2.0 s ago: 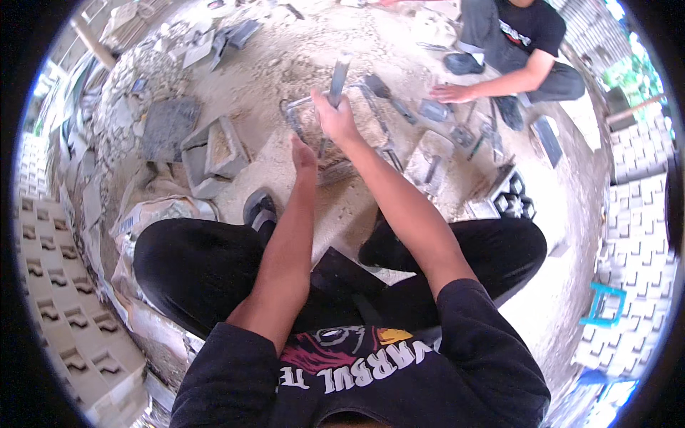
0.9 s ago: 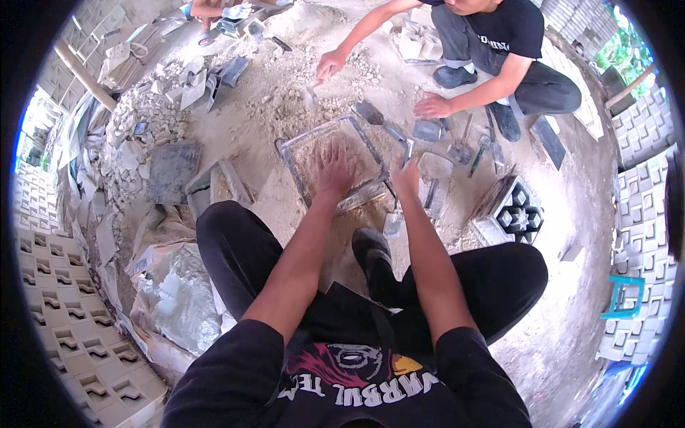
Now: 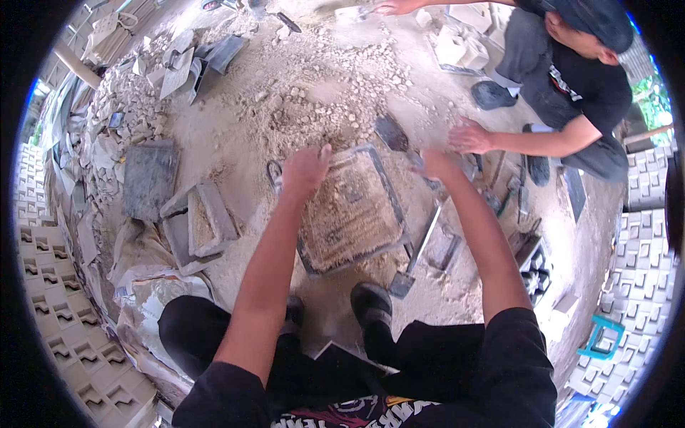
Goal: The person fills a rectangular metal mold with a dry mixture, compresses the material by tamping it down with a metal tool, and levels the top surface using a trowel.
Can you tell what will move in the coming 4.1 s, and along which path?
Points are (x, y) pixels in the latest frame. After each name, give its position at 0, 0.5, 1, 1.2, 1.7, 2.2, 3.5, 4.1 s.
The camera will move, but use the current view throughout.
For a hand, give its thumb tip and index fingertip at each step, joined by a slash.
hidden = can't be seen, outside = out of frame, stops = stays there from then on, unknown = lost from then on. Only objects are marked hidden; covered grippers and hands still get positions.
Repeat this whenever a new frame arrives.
metal trowel: (404, 148) (411, 120) (339, 135) (341, 133) (355, 140) (356, 195) (393, 138) (375, 131)
left hand: (328, 149)/(318, 162) (317, 138)/(312, 153) (313, 139)/(304, 145) (313, 138)/(300, 137) (278, 146)/(285, 137) (310, 202)/(299, 187) (362, 175)/(350, 151) (346, 194)/(353, 174)
right hand: (412, 165)/(429, 160) (414, 136)/(423, 130) (342, 140)/(341, 129) (343, 140)/(342, 129) (382, 156)/(383, 138) (391, 199)/(386, 186) (421, 159)/(427, 127) (405, 152)/(412, 120)

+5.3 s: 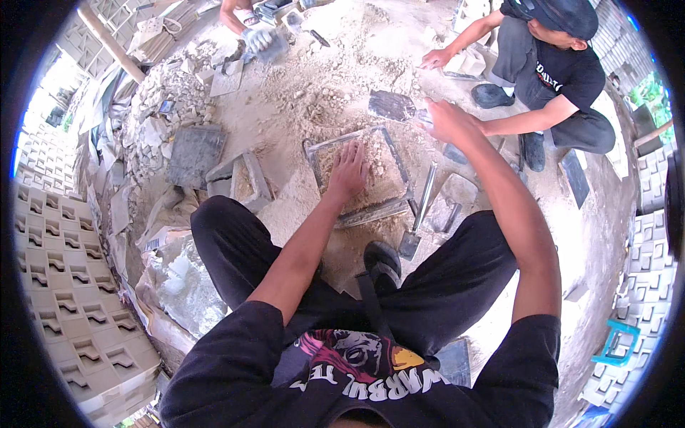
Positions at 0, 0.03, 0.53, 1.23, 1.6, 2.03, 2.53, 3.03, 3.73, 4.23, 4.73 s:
long-handled metal tamper: (422, 210) (422, 210) (422, 210) (422, 210) (422, 210) (422, 210) (421, 216) (391, 161) (330, 151) (349, 151) (322, 174)
metal trowel: (405, 109) (406, 109) (411, 114) (395, 125) (409, 125) (366, 147) stops
left hand: (370, 167)/(363, 147) (370, 168)/(363, 147) (352, 186)/(343, 162) (355, 183)/(342, 158) (361, 168)/(349, 147) (370, 172)/(371, 151) (351, 188)/(349, 168) (346, 189)/(346, 176) (349, 194)/(331, 171) (348, 210)/(320, 191) (301, 182)/(317, 170)
right hand: (423, 125)/(430, 106) (424, 125)/(431, 106) (420, 119)/(428, 108) (410, 128)/(415, 113) (424, 138)/(437, 133) (425, 146)/(433, 154) (425, 158)/(424, 178) (418, 68)/(420, 102) (354, 87)/(359, 115) (386, 111)/(384, 141) (346, 140)/(349, 165)

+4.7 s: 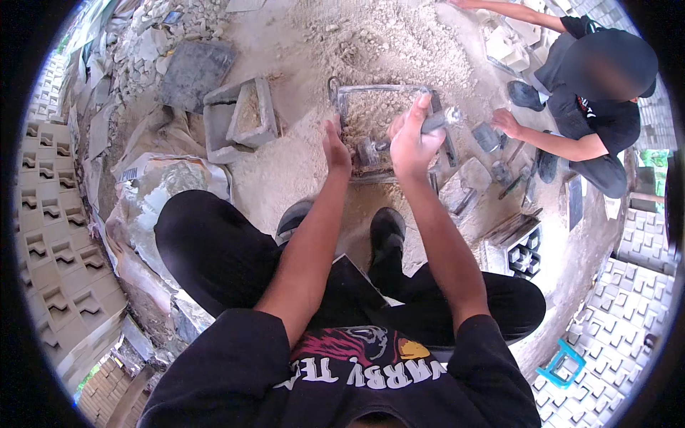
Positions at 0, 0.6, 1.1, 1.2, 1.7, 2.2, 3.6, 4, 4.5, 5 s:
long-handled metal tamper: (407, 134) (412, 113) (399, 89) (409, 96) (398, 67) (405, 62) (401, 56) (401, 66) (416, 89) (405, 96)
left hand: (323, 123)/(341, 113) (335, 114)/(346, 100) (334, 116)/(341, 103) (336, 113)/(343, 100) (337, 114)/(341, 101) (365, 115)/(348, 101) (339, 87)/(351, 77) (336, 91)/(347, 78) (354, 114)/(361, 101) (349, 127)/(352, 115)
right hand: (420, 97)/(411, 124) (430, 79)/(416, 98) (411, 63)/(400, 83) (415, 63)/(404, 82) (412, 41)/(398, 63) (424, 34)/(413, 53) (408, 36)/(394, 53) (398, 48)/(383, 64) (418, 64)/(404, 85) (402, 72)/(388, 96)

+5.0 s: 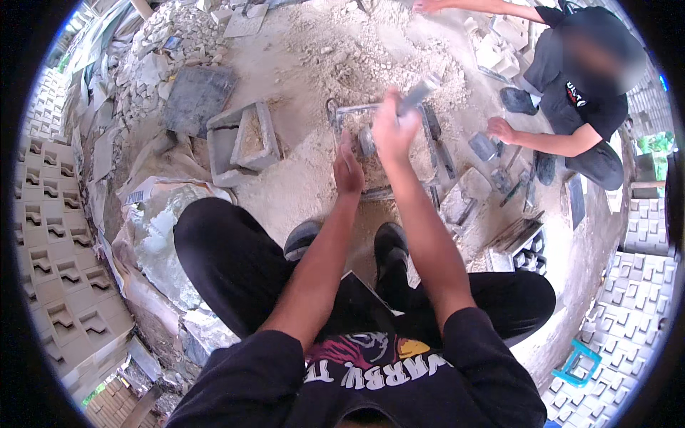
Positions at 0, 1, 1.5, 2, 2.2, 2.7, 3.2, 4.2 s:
long-handled metal tamper: (395, 113) (394, 143) (394, 160) (457, 135) (457, 129) (449, 82) (407, 86) (390, 91)
left hand: (345, 148)/(347, 136) (333, 151)/(348, 140) (332, 151)/(344, 139) (389, 141)/(354, 115) (392, 130)/(359, 102) (353, 102)/(364, 100) (346, 101)/(353, 93) (331, 107)/(344, 99)
right hand: (391, 91)/(380, 115) (387, 121)/(381, 144) (386, 133)/(381, 155) (465, 110)/(455, 128) (468, 104)/(453, 122) (452, 54)/(445, 80) (390, 76)/(394, 93) (368, 81)/(377, 99)

